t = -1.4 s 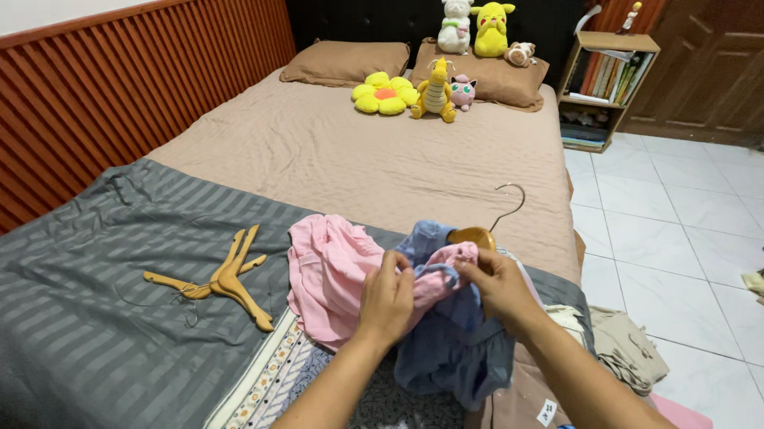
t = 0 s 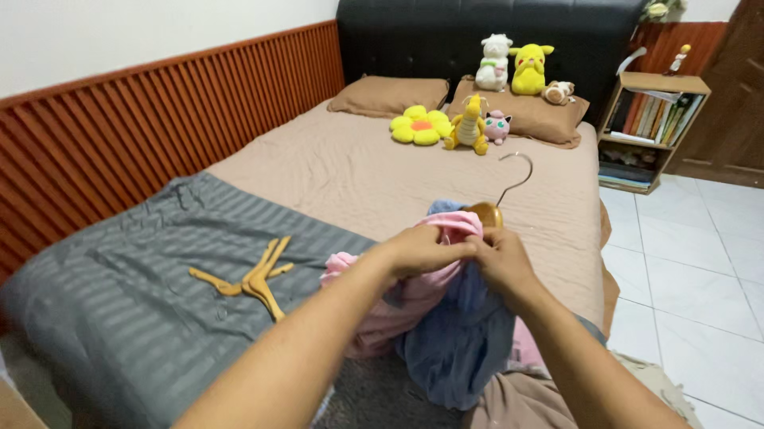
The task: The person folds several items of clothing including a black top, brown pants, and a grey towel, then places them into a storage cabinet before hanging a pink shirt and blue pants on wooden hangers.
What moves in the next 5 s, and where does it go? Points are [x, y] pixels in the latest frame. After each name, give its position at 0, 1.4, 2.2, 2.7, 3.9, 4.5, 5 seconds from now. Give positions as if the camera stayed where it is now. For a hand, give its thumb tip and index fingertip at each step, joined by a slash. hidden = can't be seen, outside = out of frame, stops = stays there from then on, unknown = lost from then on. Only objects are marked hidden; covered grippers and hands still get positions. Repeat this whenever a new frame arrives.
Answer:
pink shirt: [400, 292] [176, 180] [292, 64] [233, 92] [298, 219] [298, 169] [306, 165]
wooden hanger with blue pants: [460, 319] [274, 220] [419, 60] [251, 58] [310, 171] [351, 179] [348, 124]
left hand: [463, 263]/[444, 259] [138, 28]/[222, 54] outside [290, 45]/[317, 40] [303, 157]/[306, 169] [296, 86]/[325, 105] [354, 92]/[367, 105]
right hand: [466, 238]/[456, 248] [242, 140]/[250, 162] outside/[401, 3] [226, 18]/[249, 25] [322, 110]/[332, 113] [350, 121]/[355, 126] [337, 53]/[340, 65]

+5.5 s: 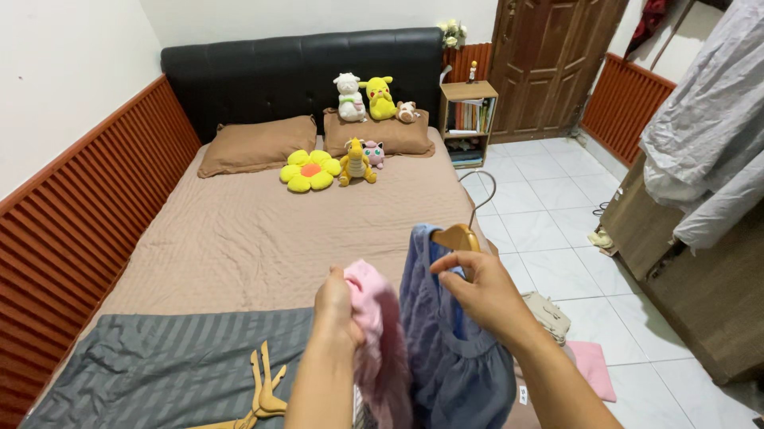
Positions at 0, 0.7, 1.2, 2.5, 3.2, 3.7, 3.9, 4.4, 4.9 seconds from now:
pink shirt: [378, 340] [379, 327] [377, 339] [384, 323] [391, 341] [383, 343] [369, 332] [387, 313] [392, 306]
wooden hanger with blue pants: [454, 328] [434, 330] [435, 350] [438, 339] [439, 335] [438, 335] [444, 336] [472, 347] [480, 340]
left hand: [349, 263]/[365, 271] [360, 248]/[386, 227] [336, 263]/[348, 261] [341, 280]/[360, 278] [369, 259]/[390, 261] [352, 259]/[381, 275] [341, 242]/[377, 247] [447, 254]/[422, 210] [454, 250]/[421, 248]
right hand: [440, 278]/[433, 276] [404, 275]/[400, 264] [399, 323]/[396, 328] [406, 306]/[407, 302] [401, 311]/[405, 282] [438, 299]/[429, 295] [450, 297]/[437, 295] [456, 302]/[439, 300] [446, 297]/[419, 282]

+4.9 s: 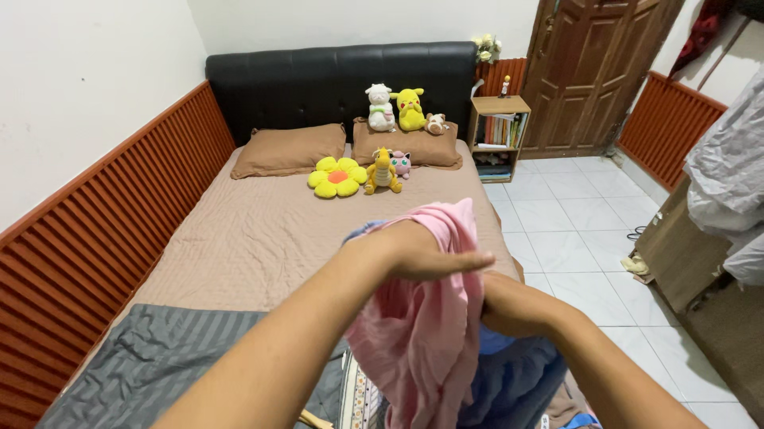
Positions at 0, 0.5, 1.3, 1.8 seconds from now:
pink shirt: [420, 322] [408, 322] [415, 315] [448, 310]
wooden hanger with blue pants: [507, 363] [504, 359] [493, 356] [487, 378]
left hand: [488, 269]/[451, 264] [452, 203]/[431, 234] [410, 241]/[412, 247] [383, 222]/[388, 222]
right hand: [473, 316]/[446, 299] [453, 299]/[435, 279] [471, 218]/[451, 227] [562, 248]/[547, 239]

